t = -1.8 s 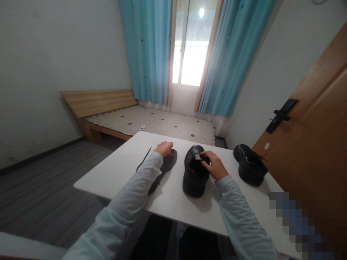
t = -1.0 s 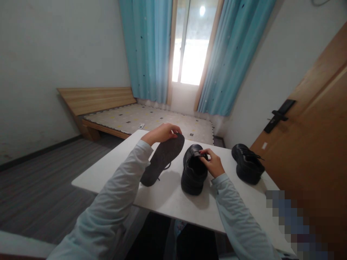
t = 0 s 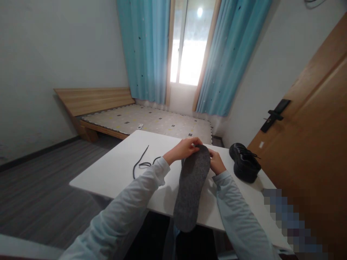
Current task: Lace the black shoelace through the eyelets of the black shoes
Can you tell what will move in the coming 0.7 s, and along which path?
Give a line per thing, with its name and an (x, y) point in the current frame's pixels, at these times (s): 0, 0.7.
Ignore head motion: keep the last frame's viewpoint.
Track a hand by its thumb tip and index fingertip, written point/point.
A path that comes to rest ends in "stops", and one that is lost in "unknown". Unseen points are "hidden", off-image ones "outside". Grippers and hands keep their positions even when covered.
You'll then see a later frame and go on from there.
gray insole: (191, 186) (196, 199)
black shoe: (192, 180) (182, 181)
left hand: (197, 149)/(201, 147) (200, 158)/(205, 154)

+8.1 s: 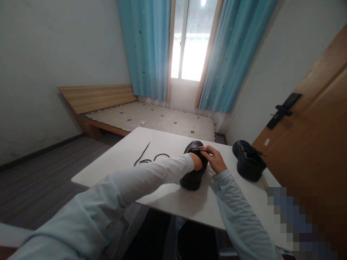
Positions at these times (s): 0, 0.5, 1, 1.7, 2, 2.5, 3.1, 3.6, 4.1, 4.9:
black shoelace: (149, 159) (149, 159) (149, 159) (149, 159) (149, 159) (149, 159) (155, 163) (157, 157) (151, 154) (152, 153)
right hand: (201, 151)/(202, 153) (201, 152)/(201, 154) (201, 152)/(202, 153) (201, 151)/(202, 153) (201, 151)/(202, 153) (202, 152)/(202, 152) (204, 156)/(198, 152) (206, 155)/(197, 148) (203, 153)/(195, 147) (201, 153)/(194, 145)

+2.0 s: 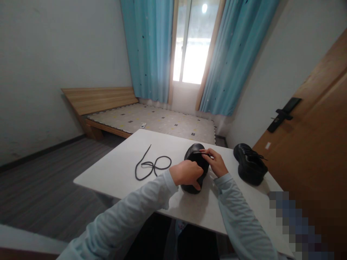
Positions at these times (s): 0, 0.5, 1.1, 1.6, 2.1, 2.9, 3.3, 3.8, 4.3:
black shoelace: (152, 165) (152, 165) (156, 166) (161, 163) (155, 159) stops
left hand: (201, 188)/(196, 177) (164, 138)/(161, 136) (152, 145)/(151, 144) (184, 141)/(185, 142) (188, 144)/(190, 145) (188, 147)/(190, 147) (189, 149)/(189, 149) stops
right hand: (202, 154)/(203, 156) (203, 156)/(203, 156) (205, 160)/(199, 155) (206, 159)/(198, 151) (204, 156)/(196, 151) (202, 157)/(195, 148) (201, 158)/(191, 145) (191, 152)/(192, 151) (194, 154)/(192, 149)

